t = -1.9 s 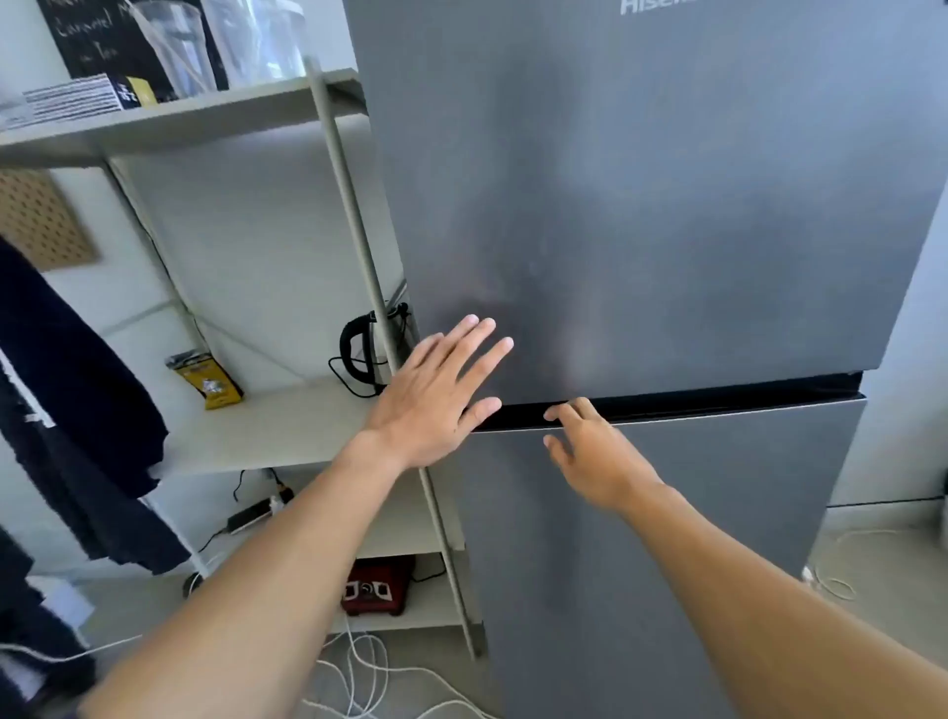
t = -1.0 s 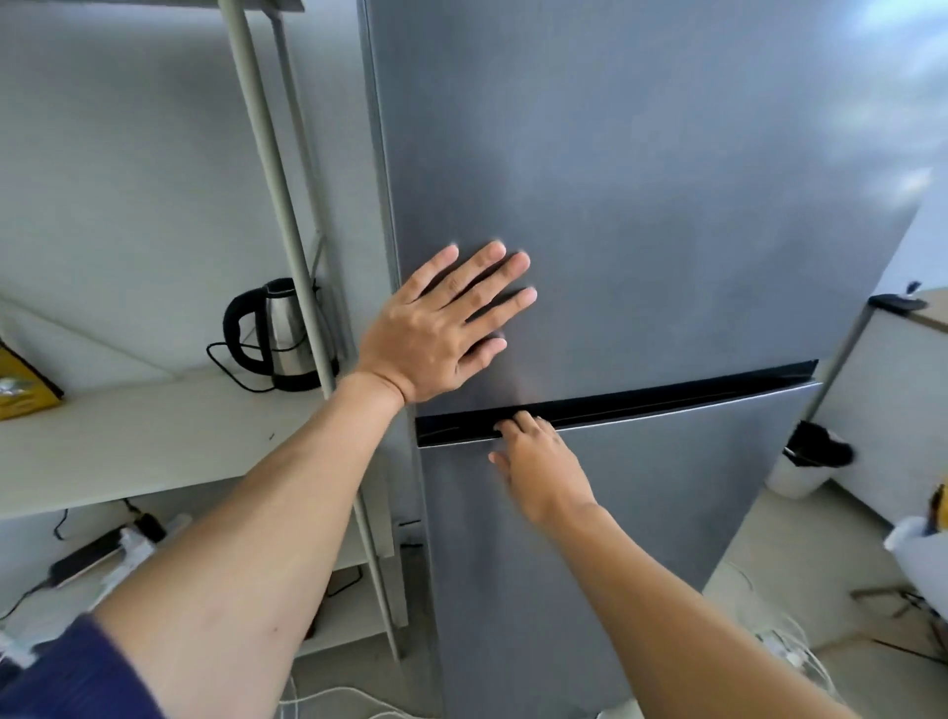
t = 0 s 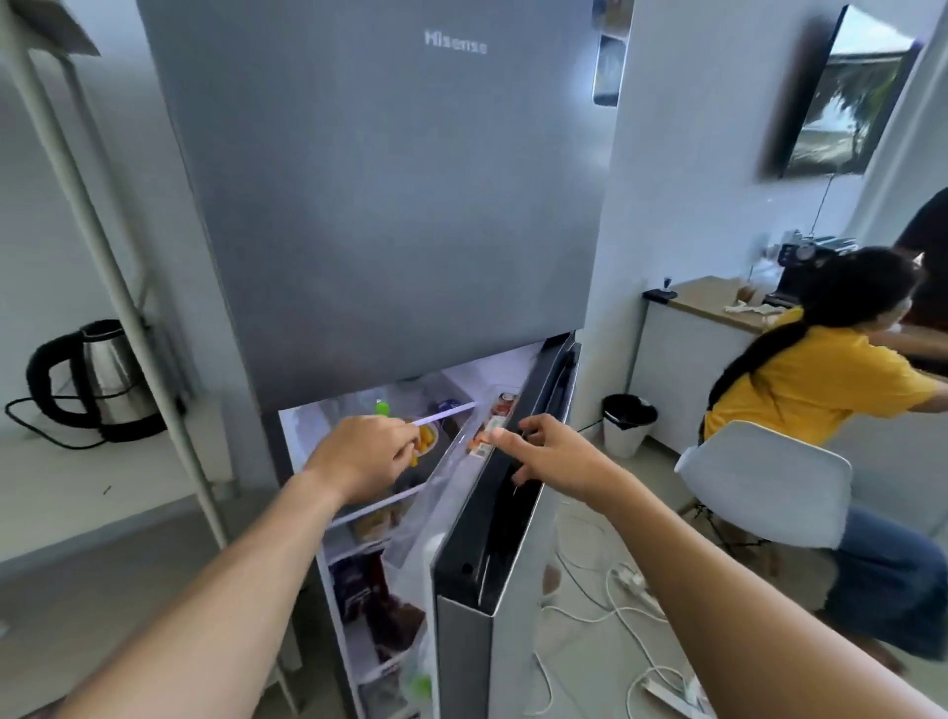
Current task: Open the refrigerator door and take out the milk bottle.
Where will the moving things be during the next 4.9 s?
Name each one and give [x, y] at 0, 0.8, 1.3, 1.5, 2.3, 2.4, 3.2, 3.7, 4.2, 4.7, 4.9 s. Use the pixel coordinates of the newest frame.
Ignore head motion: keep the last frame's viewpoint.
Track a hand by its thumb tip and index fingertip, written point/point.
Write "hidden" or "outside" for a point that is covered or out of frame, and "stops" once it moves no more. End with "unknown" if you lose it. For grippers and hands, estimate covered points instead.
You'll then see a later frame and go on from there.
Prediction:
grey lower refrigerator door: [511, 563] [647, 583] [676, 574] [673, 565] [683, 571] [693, 546] stops
white plastic milk bottle: hidden hidden hidden hidden [599, 667] [599, 667] [599, 667] [590, 657] [554, 652] [498, 596] [528, 538]
blue bottle cap: hidden hidden hidden hidden [610, 639] [610, 639] [610, 639] [590, 639] [533, 613] [502, 525] [541, 450]
left hand: [410, 440]/[408, 450] [674, 615]/[678, 597] [797, 581]/[770, 564] [808, 577]/[783, 561] [722, 689]/[683, 612] outside/[621, 684] [608, 698]/[594, 691] [608, 660]/[602, 676] [551, 640]/[546, 660] [507, 557]/[500, 574] [547, 484]/[532, 503]
right hand: [487, 435]/[516, 429] [808, 488]/[809, 508] [877, 514]/[895, 454] [892, 503]/[898, 446] [828, 527]/[821, 524] [758, 568]/[760, 577] [631, 640]/[621, 593] [631, 637]/[609, 597] [609, 633]/[594, 589] [575, 561]/[579, 573] [613, 493]/[616, 509]

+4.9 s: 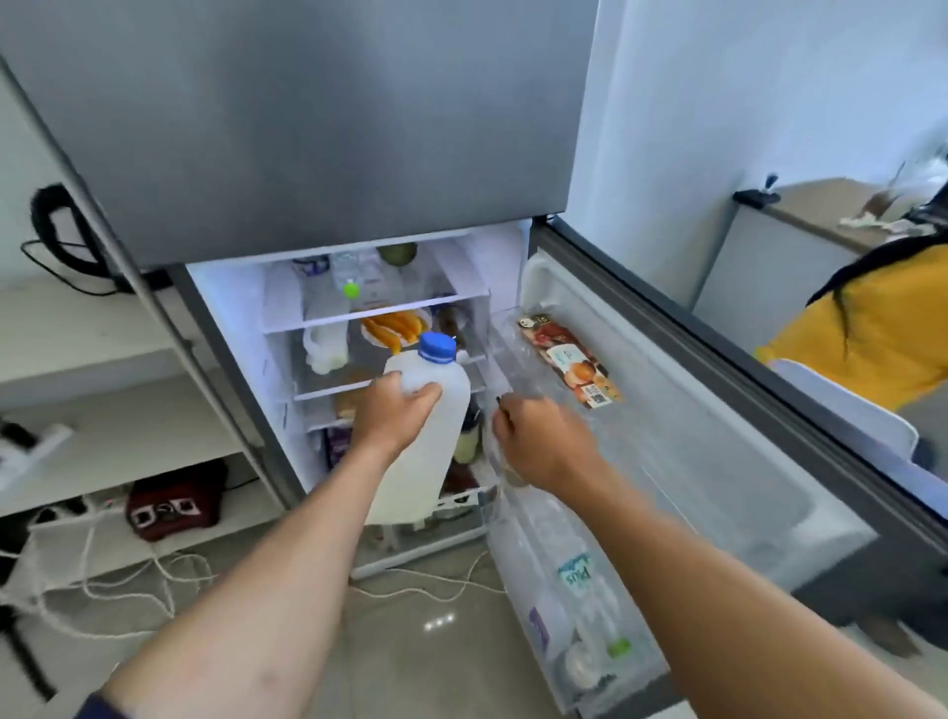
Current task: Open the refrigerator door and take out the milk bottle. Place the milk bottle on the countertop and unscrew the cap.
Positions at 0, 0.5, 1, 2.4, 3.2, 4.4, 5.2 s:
grey lower refrigerator door: [652, 497] [624, 483] [568, 499] [383, 398] [393, 364] hidden hidden
white plastic milk bottle: [415, 437] [512, 418] [382, 458] [97, 352] [32, 389] hidden hidden
blue bottle cap: [437, 347] [517, 273] [378, 309] [25, 246] outside hidden hidden
left hand: [436, 385]/[424, 403] [538, 337]/[508, 348] [397, 364]/[366, 376] [72, 284]/[56, 324] outside unknown
right hand: [499, 406]/[508, 425] [763, 432]/[781, 360] [661, 458]/[679, 386] [237, 312]/[259, 269] [224, 345]/[253, 270] unknown

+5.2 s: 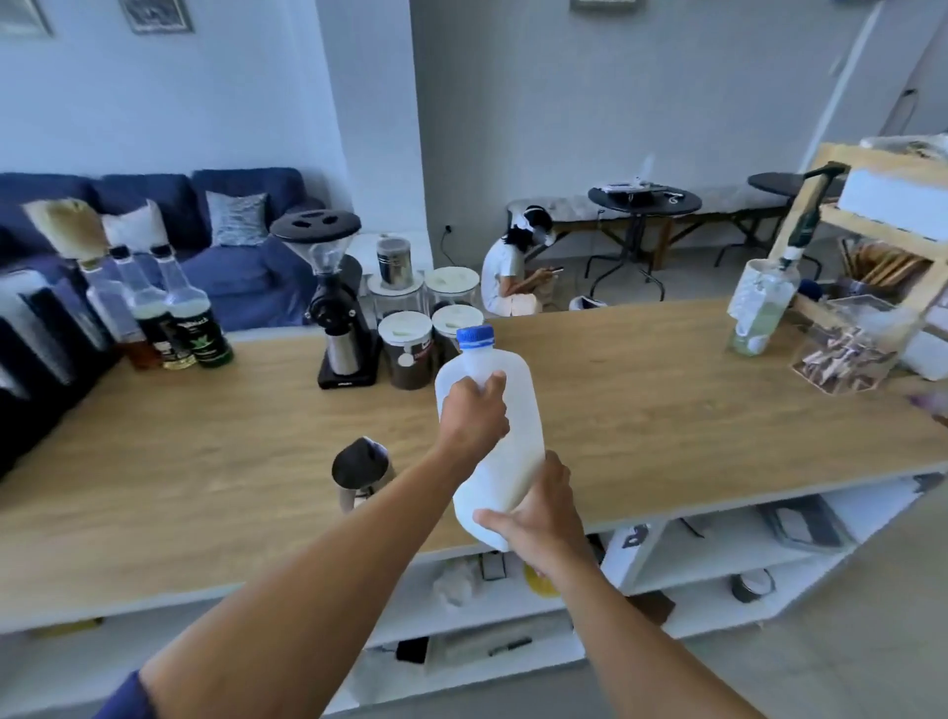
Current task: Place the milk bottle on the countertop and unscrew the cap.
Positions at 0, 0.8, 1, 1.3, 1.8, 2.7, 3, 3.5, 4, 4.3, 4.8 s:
white plastic milk bottle: [493, 445] [492, 417] [494, 416] [493, 415] [489, 412] [488, 414] [484, 413] [485, 413] [488, 412] [489, 413] [478, 409]
blue bottle cap: [476, 336] [473, 369] [474, 368] [474, 356] [465, 361] [466, 355] [467, 354] [471, 352] [546, 374] [563, 468] [559, 478]
left hand: [494, 377]/[496, 398] [486, 411]/[483, 443] [487, 409]/[483, 440] [486, 409]/[485, 435] [486, 409]/[487, 431] [487, 408]/[487, 426] [485, 406]/[485, 418] [482, 404]/[484, 421] [484, 404]/[485, 418] [480, 406]/[482, 428] [470, 400]/[472, 425]
right hand: [473, 515]/[532, 458] [523, 480]/[522, 432] [532, 377]/[531, 371] [450, 354]/[496, 360] [453, 359]/[473, 354] [459, 357]/[484, 357] [456, 357]/[483, 356] [457, 362]/[456, 338] [538, 389]/[541, 361] [555, 472]/[561, 448] [564, 452]/[561, 444]

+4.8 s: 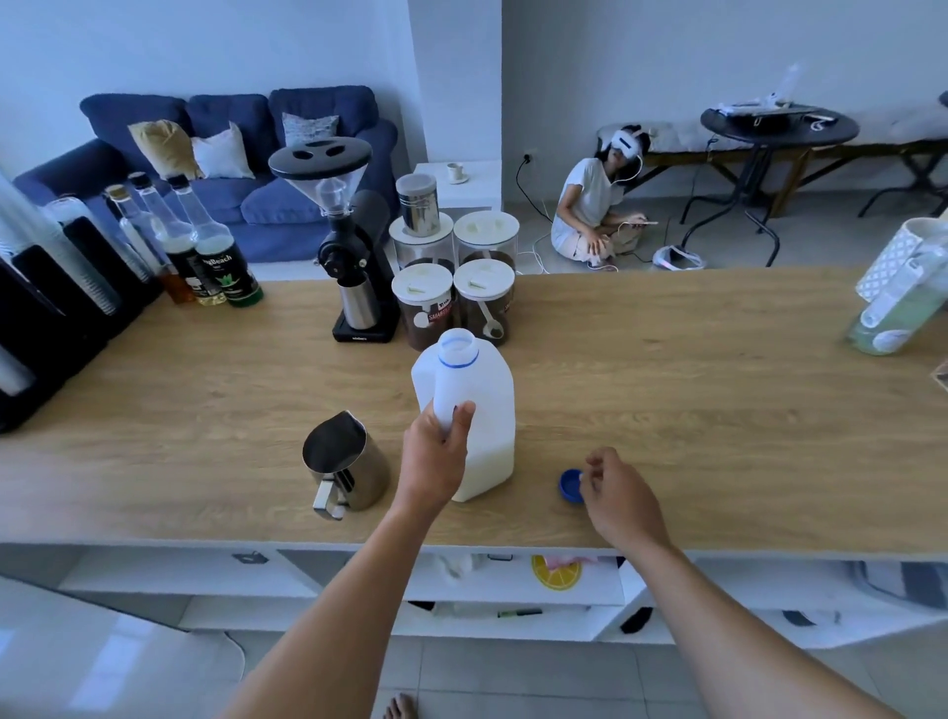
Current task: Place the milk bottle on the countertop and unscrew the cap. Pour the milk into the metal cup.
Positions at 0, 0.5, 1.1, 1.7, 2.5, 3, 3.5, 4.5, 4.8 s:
white plastic milk bottle: [467, 420] [476, 429] [463, 459] [471, 467] [465, 456] [468, 452] [470, 452] [475, 450] [479, 449]
left hand: [468, 401]/[465, 432] [354, 465]/[336, 460] [352, 468]/[354, 502] [342, 467]/[340, 492] [342, 463]/[343, 496] [342, 463]/[336, 496] stops
right hand: [588, 473]/[588, 461] [452, 434]/[461, 420] [448, 395]/[457, 430] [408, 425]/[452, 440] [387, 419]/[430, 426] [384, 421]/[432, 427] [385, 423]/[433, 425] [384, 423]/[440, 425] [384, 423]/[446, 425]

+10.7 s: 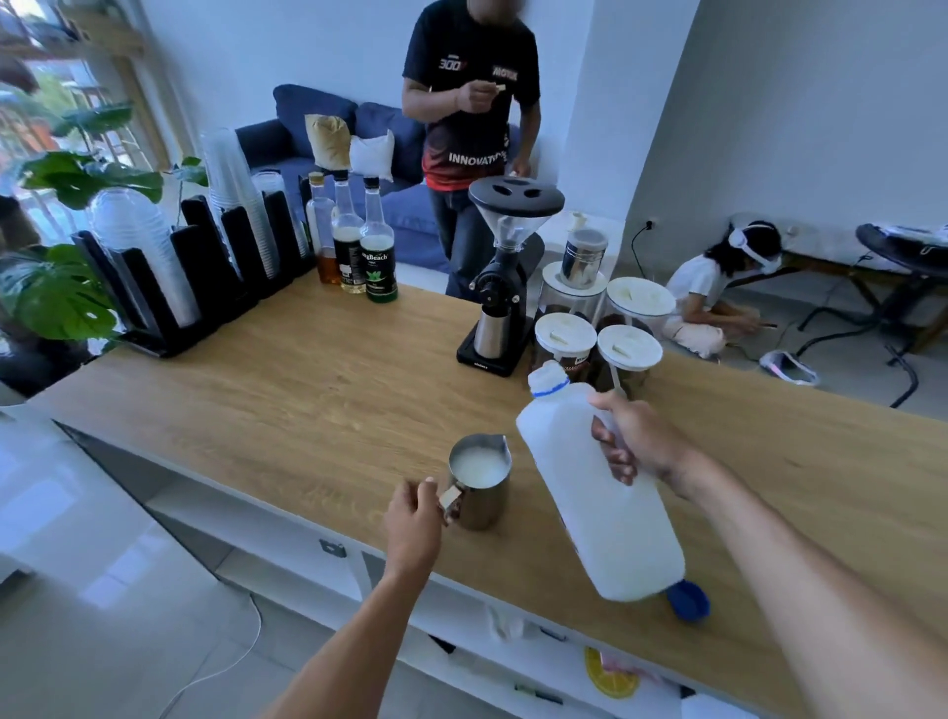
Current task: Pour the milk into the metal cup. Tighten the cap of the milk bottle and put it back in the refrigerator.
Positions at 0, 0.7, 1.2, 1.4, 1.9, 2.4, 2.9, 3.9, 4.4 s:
white plastic milk bottle: [598, 489] [630, 520] [626, 523] [625, 522] [629, 523] stops
blue bottle cap: [687, 600] [687, 600] [696, 605] [708, 593] [711, 459] [668, 447] stops
left hand: [428, 483]/[439, 504] [653, 541]/[593, 437] [643, 551]/[599, 457] [635, 548]/[600, 458] [641, 548]/[598, 457] [648, 552]/[599, 457] stops
right hand: [587, 396]/[612, 438] [697, 475]/[680, 516] [681, 612]/[703, 584] [695, 597]/[705, 592] [688, 478]/[696, 438] [657, 479]/[643, 420] [678, 479]/[625, 435] [641, 465]/[647, 433] [643, 467]/[643, 432]

